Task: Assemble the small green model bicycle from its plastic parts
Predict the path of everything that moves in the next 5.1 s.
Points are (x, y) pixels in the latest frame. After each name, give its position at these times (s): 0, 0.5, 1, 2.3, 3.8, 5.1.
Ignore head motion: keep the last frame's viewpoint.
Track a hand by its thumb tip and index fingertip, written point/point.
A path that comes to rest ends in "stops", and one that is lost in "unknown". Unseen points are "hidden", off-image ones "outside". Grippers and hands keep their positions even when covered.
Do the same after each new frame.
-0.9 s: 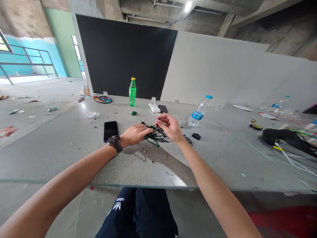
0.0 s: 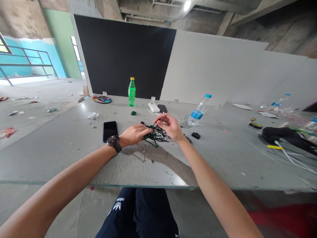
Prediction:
small green model bicycle: (154, 135) (153, 134) (153, 135) (145, 127) (146, 132) (146, 131)
left hand: (142, 134)/(151, 132) (144, 134)/(151, 131) (142, 133)/(150, 131) (149, 126)/(146, 124) (148, 124)/(151, 132) (150, 128)/(148, 131)
right hand: (156, 121)/(157, 120) (157, 121)/(158, 121) (155, 123)/(158, 123) (151, 123)/(150, 122) stops

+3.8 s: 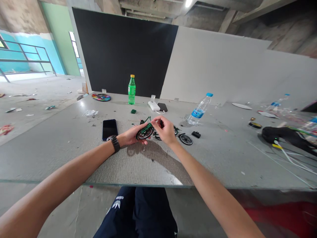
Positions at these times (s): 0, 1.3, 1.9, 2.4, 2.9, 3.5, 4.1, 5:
left hand: (148, 122)/(152, 131) (150, 127)/(148, 130) (146, 121)/(145, 124) stops
right hand: (151, 121)/(153, 123) (151, 122)/(152, 123) (146, 126)/(150, 131) stops

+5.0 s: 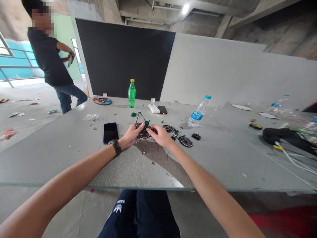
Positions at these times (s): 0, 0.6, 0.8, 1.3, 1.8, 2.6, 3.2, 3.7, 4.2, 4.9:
right hand: (147, 128)/(151, 134) (147, 128)/(151, 134) (148, 126)/(151, 133) (144, 133)/(148, 124) (144, 134)/(146, 123) (142, 137)/(147, 126) (142, 138)/(147, 126) (141, 138)/(147, 127) (144, 134)/(147, 121) (146, 132)/(144, 120)

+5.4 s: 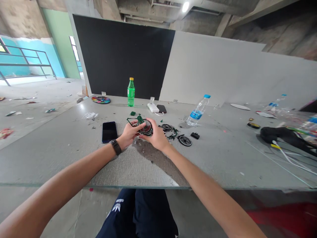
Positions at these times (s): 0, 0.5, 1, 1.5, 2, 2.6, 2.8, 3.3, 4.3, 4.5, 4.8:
small green model bicycle: (143, 126) (145, 125) (145, 128) (146, 128) stops
left hand: (145, 123)/(141, 123) (143, 123)/(140, 121) (138, 120)/(140, 125) (145, 128)/(147, 128) (145, 128)/(146, 129) (146, 130)/(147, 131) (146, 130)/(147, 130) (146, 130)/(147, 130) (147, 127)/(148, 127) stops
right hand: (139, 137)/(145, 119) (144, 134)/(146, 118) (148, 137)/(145, 119) (148, 138)/(145, 120) (150, 130)/(145, 120) (150, 130)/(145, 121) (151, 130)/(146, 121) (150, 131)/(147, 123) (152, 130)/(148, 122) (152, 129)/(148, 121) (152, 127)/(148, 120)

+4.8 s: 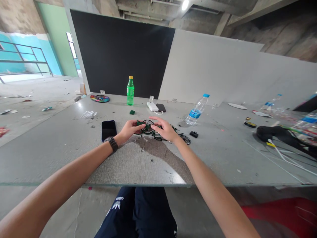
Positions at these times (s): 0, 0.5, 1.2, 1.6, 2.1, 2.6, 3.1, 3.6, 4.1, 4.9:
left hand: (146, 125)/(146, 124) (141, 120)/(138, 123) (141, 120)/(138, 123) (141, 120)/(139, 123) (144, 122)/(142, 122) (148, 127)/(146, 124) (147, 127)/(144, 118) (141, 127)/(145, 121) (146, 128)/(145, 119) (145, 124)/(144, 125)
right hand: (152, 126)/(148, 119) (144, 137)/(148, 134) (147, 130)/(148, 131) (151, 128)/(153, 126) (162, 126)/(157, 123) (152, 123)/(147, 119) (153, 123)/(151, 122) (155, 124)/(152, 126) (152, 123)/(152, 121) (159, 130)/(156, 129)

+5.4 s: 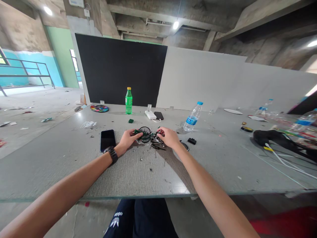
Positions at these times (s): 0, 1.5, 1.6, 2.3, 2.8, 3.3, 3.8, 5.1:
right hand: (158, 134)/(157, 133) (154, 150)/(155, 151) (152, 145)/(153, 147) (150, 130)/(148, 133) (149, 132)/(148, 134) (150, 131)/(150, 133) (154, 128)/(151, 130) (149, 131)/(149, 133)

